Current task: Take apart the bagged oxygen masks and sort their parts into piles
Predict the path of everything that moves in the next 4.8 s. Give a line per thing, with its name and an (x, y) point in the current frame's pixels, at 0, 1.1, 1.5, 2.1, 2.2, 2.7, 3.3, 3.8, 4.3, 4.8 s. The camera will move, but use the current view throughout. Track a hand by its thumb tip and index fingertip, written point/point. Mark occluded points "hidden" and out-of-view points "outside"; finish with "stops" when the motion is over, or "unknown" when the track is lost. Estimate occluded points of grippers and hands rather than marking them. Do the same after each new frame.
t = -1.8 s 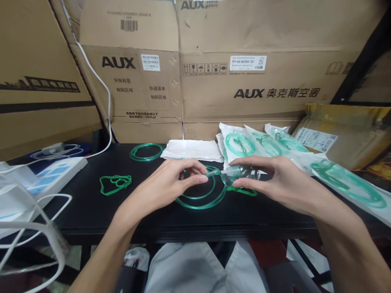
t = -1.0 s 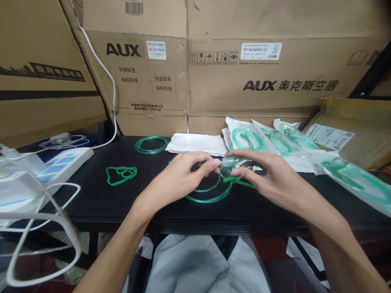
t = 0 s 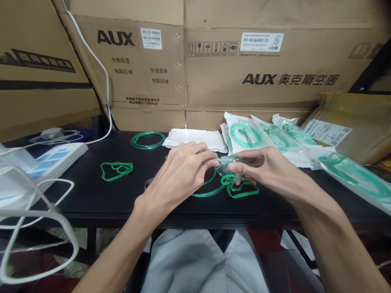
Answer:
clear oxygen mask with green strap: (237, 169) (240, 171) (235, 170) (235, 162) (235, 162) (234, 157) (234, 169) (238, 170) (238, 173) (236, 170)
left hand: (216, 160)/(216, 163) (216, 158)/(219, 165) (211, 159)/(214, 170) (216, 157)/(215, 173) (216, 157)/(215, 175) (209, 155)/(213, 169) (207, 157)/(214, 168) (217, 161)/(221, 163) (216, 163)/(219, 164) (212, 160)/(219, 163)
right hand: (227, 169)/(230, 174) (231, 164)/(240, 180) (226, 169)/(239, 179) (231, 164)/(225, 159) (232, 164)/(225, 157) (235, 160)/(226, 149) (229, 164)/(238, 180) (232, 166)/(234, 173) (230, 166)/(240, 180) (228, 166)/(238, 176)

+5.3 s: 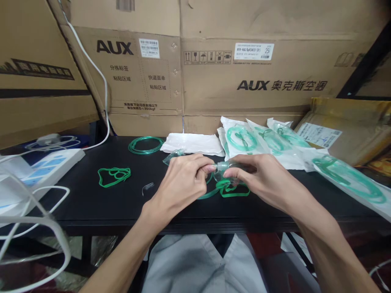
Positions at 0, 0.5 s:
left hand: (206, 166)/(214, 172) (206, 169)/(208, 182)

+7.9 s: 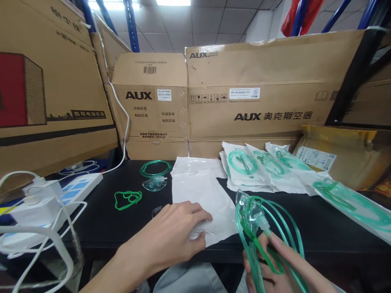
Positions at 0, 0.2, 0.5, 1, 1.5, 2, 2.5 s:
clear oxygen mask with green strap: hidden (246, 220) (228, 226) (226, 220) (228, 217) (227, 221) (224, 223)
coiled green oxygen tubing: hidden (265, 244) (246, 250) (240, 248) (253, 257) (254, 259) (248, 245)
white and clear packaging bag: (202, 202) (196, 199) (202, 202) (197, 196) (187, 184) (189, 190) (197, 196)
left hand: (203, 234)/(212, 226) (212, 227)/(214, 224) (209, 206)/(211, 211) (213, 204)/(221, 200) (230, 210)/(241, 204) (232, 206)/(237, 207) (233, 204)/(239, 207)

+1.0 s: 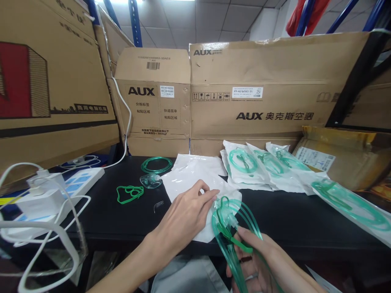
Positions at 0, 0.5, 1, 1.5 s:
coiled green oxygen tubing: (239, 243) (252, 250) (253, 252) (248, 239)
white and clear packaging bag: (199, 191) (190, 180) (191, 186) (199, 192)
left hand: (214, 199)/(222, 196) (232, 205)/(241, 200) (233, 202)/(237, 203) (234, 199)/(239, 203)
right hand: (233, 224)/(235, 245) (229, 212)/(230, 233) (229, 213)/(231, 233) (242, 224)/(227, 211)

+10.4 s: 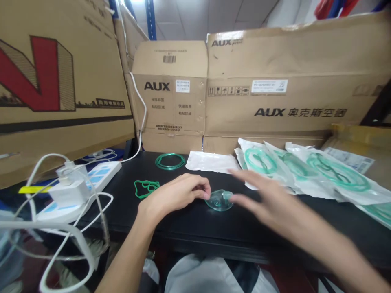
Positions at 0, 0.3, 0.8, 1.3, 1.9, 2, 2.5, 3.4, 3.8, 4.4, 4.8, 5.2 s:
clear strapless oxygen mask: (219, 200) (221, 198) (227, 198) (235, 192) (248, 175) (246, 177) (253, 181) (252, 182) (254, 181) (257, 182) (253, 184) (259, 185)
small metal nose clip: hidden hidden hidden (219, 180) (233, 163) (238, 166) (242, 169) (245, 173) (246, 174) (250, 176) (250, 176) (254, 181)
left hand: (207, 194)/(208, 199) (210, 195)/(211, 199) (216, 194)/(218, 192) (225, 183)/(223, 180) (236, 167)/(231, 171) (240, 170)/(234, 176) (243, 171)/(238, 177) (244, 174)/(241, 171) (246, 176)/(243, 174) (248, 177)/(241, 178) (246, 182)/(245, 181) (252, 185)/(252, 183)
right hand: (230, 197)/(227, 175) (221, 203)/(219, 188) (225, 199)/(219, 189) (232, 194)/(224, 181) (241, 183)/(241, 168) (252, 173)/(242, 166) (254, 178)/(246, 166) (251, 180)/(246, 173) (249, 180)/(248, 174) (252, 182)/(250, 179) (255, 179)/(256, 183) (268, 179)/(261, 182)

